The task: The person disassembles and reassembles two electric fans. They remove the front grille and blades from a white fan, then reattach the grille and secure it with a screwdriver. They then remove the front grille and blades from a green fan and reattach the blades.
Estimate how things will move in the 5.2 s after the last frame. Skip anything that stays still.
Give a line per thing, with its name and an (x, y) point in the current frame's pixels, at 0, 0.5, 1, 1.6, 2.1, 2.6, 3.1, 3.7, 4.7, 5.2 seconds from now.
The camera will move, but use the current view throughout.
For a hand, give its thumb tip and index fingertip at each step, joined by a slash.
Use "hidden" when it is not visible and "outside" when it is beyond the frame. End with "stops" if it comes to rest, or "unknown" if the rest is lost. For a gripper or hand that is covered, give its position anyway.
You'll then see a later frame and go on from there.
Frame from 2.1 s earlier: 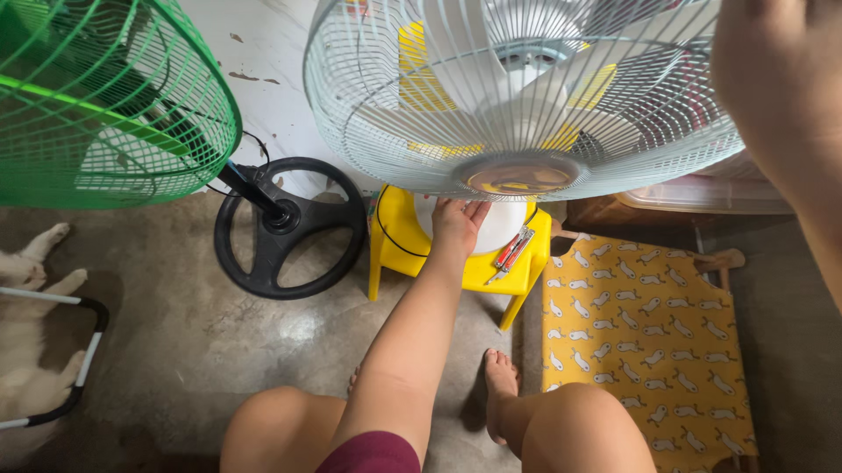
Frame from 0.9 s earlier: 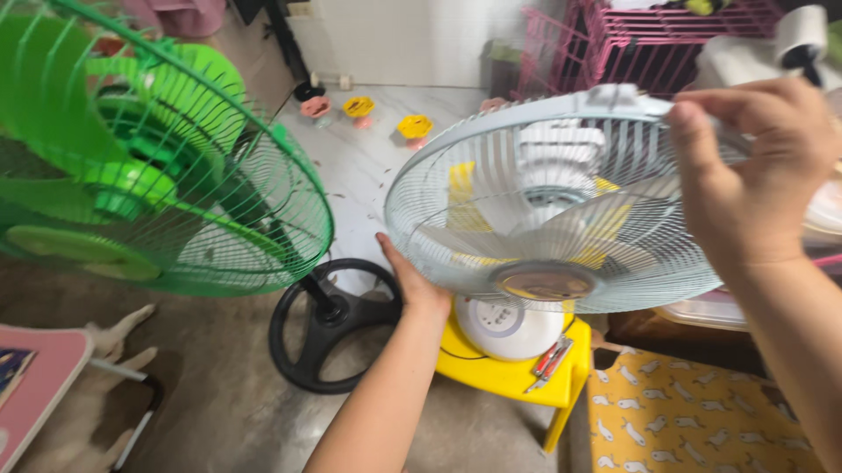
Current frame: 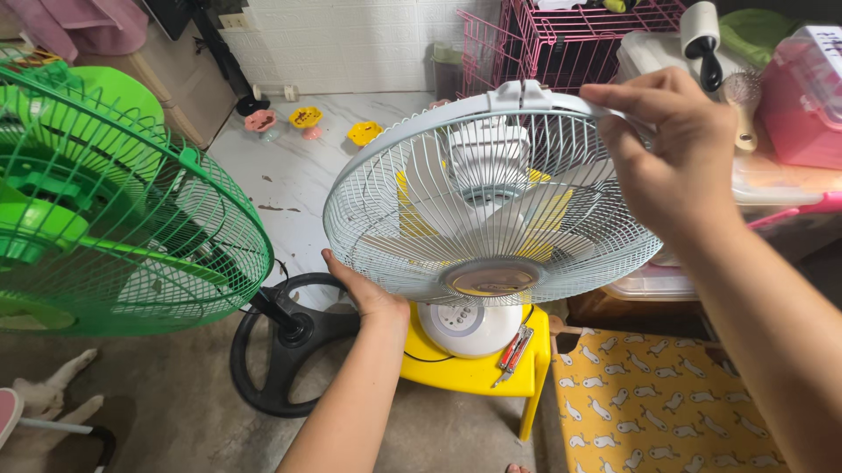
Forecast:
white fan's wire front grille: (495, 210) (496, 207) (492, 210) (487, 212) (495, 213) (504, 214) (499, 212) (505, 212) (481, 228) (474, 232)
left hand: (323, 256)/(355, 236) (325, 252)/(354, 247) (326, 256)/(350, 250) (333, 255)/(354, 253) (337, 230)/(354, 213) (338, 219)/(352, 214) (337, 212)/(358, 214) (342, 215)/(352, 223) (330, 221)/(332, 220) (331, 222)/(332, 218)
right hand: (605, 120)/(590, 95) (623, 112)/(609, 103) (624, 104)/(613, 104) (547, 150)/(587, 106) (557, 167)/(611, 112) (580, 156)/(608, 155) (585, 151)/(607, 167) (604, 157)/(638, 172) (509, 209)/(548, 129) (466, 234)/(501, 131)

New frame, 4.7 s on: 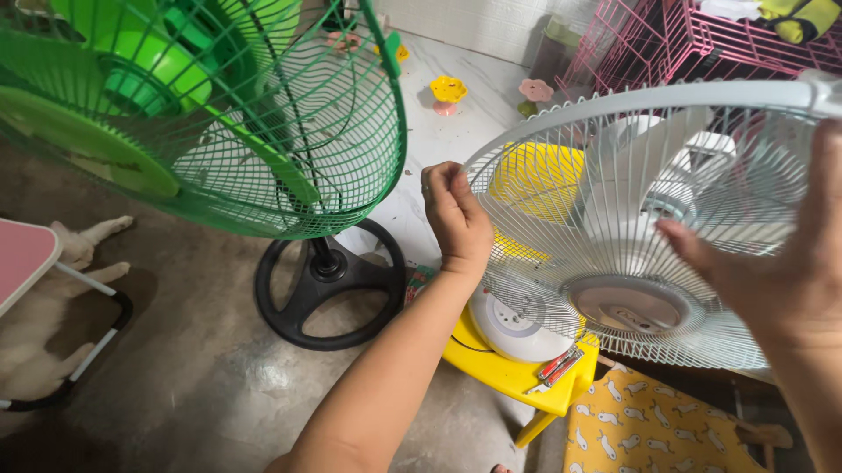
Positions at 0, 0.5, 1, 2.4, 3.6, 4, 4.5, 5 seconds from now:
white fan's wire front grille: (645, 236) (638, 239) (646, 232) (638, 211) (631, 208) (626, 208) (628, 211) (631, 218)
left hand: (463, 172)/(461, 172) (459, 174)/(457, 170) (460, 233)/(468, 220) (547, 290)/(547, 282) (566, 293)/(554, 273) (565, 293)/(560, 283) (559, 297)/(561, 290) (558, 294)/(560, 285)
right hand: (678, 227)/(816, 156) (632, 238)/(782, 140) (683, 262)/(768, 235) (693, 216)/(698, 214) (698, 213)/(814, 225) (735, 191)/(798, 212) (713, 216)/(816, 231) (724, 214)/outside

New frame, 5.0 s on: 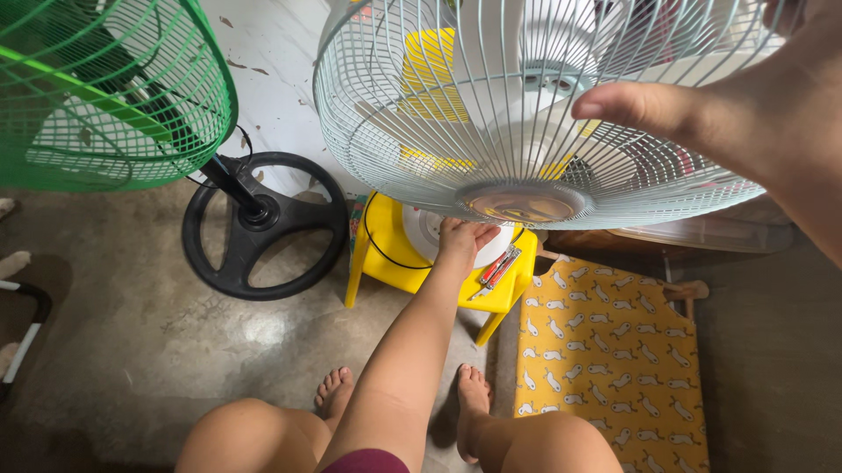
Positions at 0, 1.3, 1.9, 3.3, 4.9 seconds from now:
white fan's wire front grille: (533, 118) (526, 121) (529, 120) (490, 90) (517, 128)
left hand: (479, 214)/(481, 204) (478, 219)/(478, 203) (478, 216)/(478, 201) (482, 217)/(467, 192) (338, 171)/(355, 155)
right hand: (606, 92)/(732, 57) outside (822, 55)/(840, 2) (672, 200)/(684, 176) outside

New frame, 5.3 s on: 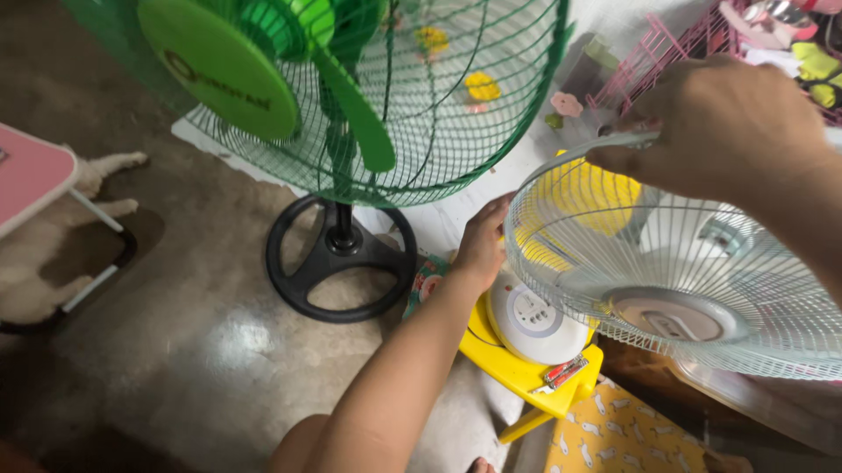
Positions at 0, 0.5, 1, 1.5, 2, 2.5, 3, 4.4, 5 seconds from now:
white fan's wire front grille: (678, 263) (679, 268) (673, 270) (667, 272) (663, 260) (673, 260) (679, 264) (677, 261) (698, 249)
left hand: (504, 203)/(521, 193) (524, 207)/(529, 202) (539, 174)/(547, 170) (543, 176)/(547, 174) (542, 165)/(558, 171) (553, 186)/(552, 183) (548, 169)/(558, 177) (513, 226)/(523, 202) (503, 242)/(513, 217)
right hand: (603, 158)/(641, 127) (596, 231)/(586, 145) (594, 235)/(580, 168) (586, 243)/(590, 159) (584, 249)/(593, 171) (581, 253)/(590, 176) (575, 261)/(586, 179) (593, 246)/(603, 166) (613, 252)/(599, 170)

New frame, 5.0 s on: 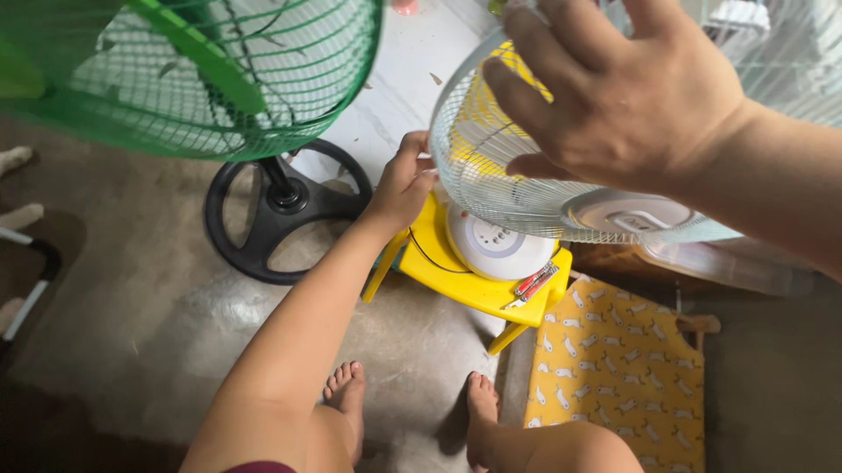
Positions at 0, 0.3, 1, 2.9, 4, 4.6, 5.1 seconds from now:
white fan's wire front grille: (631, 145) (630, 147) (629, 155) (619, 137) (664, 151) (665, 142) (639, 143)
left hand: (433, 173)/(438, 141) (434, 175)/(439, 148) (453, 198)/(440, 163) (485, 218)/(466, 186) outside (658, 100)/outside (403, 173)/(426, 172)
right hand: (532, 167)/(498, 63) (536, 171)/(510, 62) (536, 153)/(528, 68) outside outside outside outside

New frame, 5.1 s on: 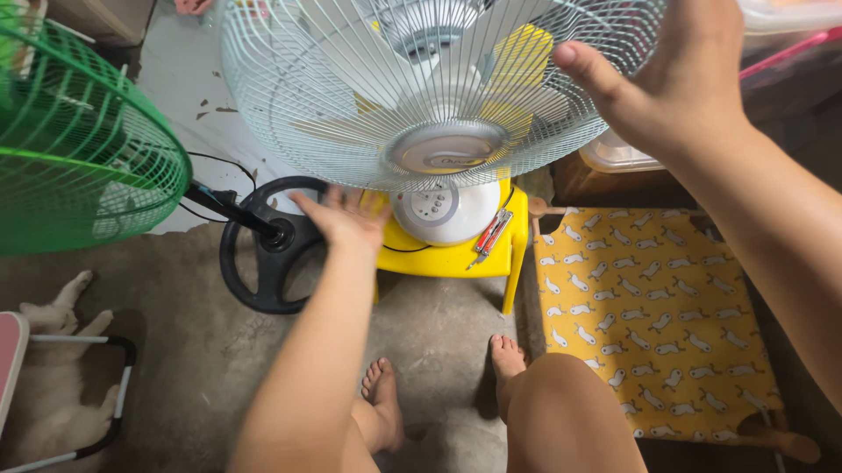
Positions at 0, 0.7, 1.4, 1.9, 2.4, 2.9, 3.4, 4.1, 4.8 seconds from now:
red multi-tool screwdriver: (491, 235) (497, 223) (514, 214) outside outside outside outside outside outside
left hand: (293, 198)/(333, 184) (488, 242)/(487, 239) (475, 226)/(480, 210) (395, 17)/(427, 80) outside outside outside outside outside

